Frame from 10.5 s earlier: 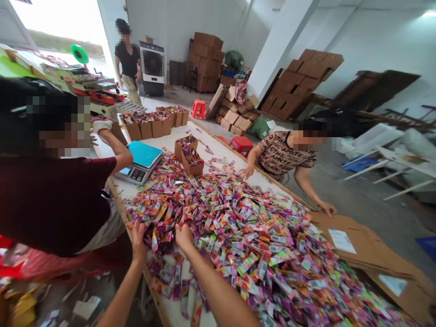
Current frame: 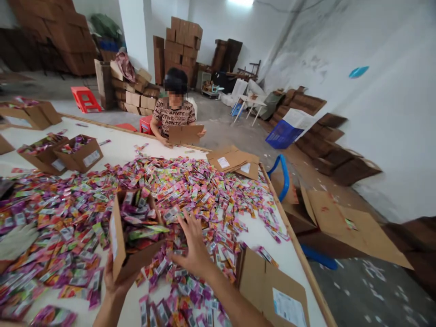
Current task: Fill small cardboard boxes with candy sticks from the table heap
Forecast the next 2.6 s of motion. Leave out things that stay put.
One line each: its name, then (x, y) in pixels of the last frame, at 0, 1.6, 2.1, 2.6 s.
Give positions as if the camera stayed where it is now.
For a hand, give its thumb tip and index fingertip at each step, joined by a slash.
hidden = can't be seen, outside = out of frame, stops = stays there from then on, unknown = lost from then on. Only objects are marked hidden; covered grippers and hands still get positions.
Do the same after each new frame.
small cardboard box with white label: (135, 233) (131, 249) (120, 235) hidden
handful of wrapped candy sticks: hidden (197, 209) (147, 211) (121, 226)
left hand: (115, 252)/(124, 248) (111, 269)/(117, 266) (112, 248)/(120, 242) unknown
right hand: (164, 262)/(176, 221) (195, 204)/(197, 208) (142, 207)/(145, 194) (122, 217)/(113, 209)

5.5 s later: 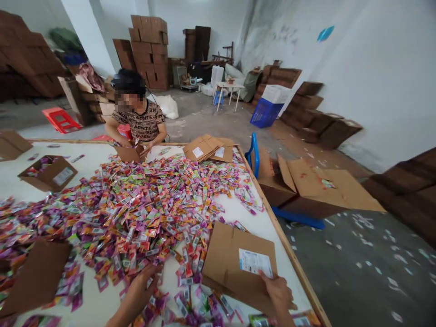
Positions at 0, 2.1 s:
small cardboard box with white label: (240, 263) (153, 287)
left hand: (156, 274)/(162, 266) (132, 268)/(142, 252)

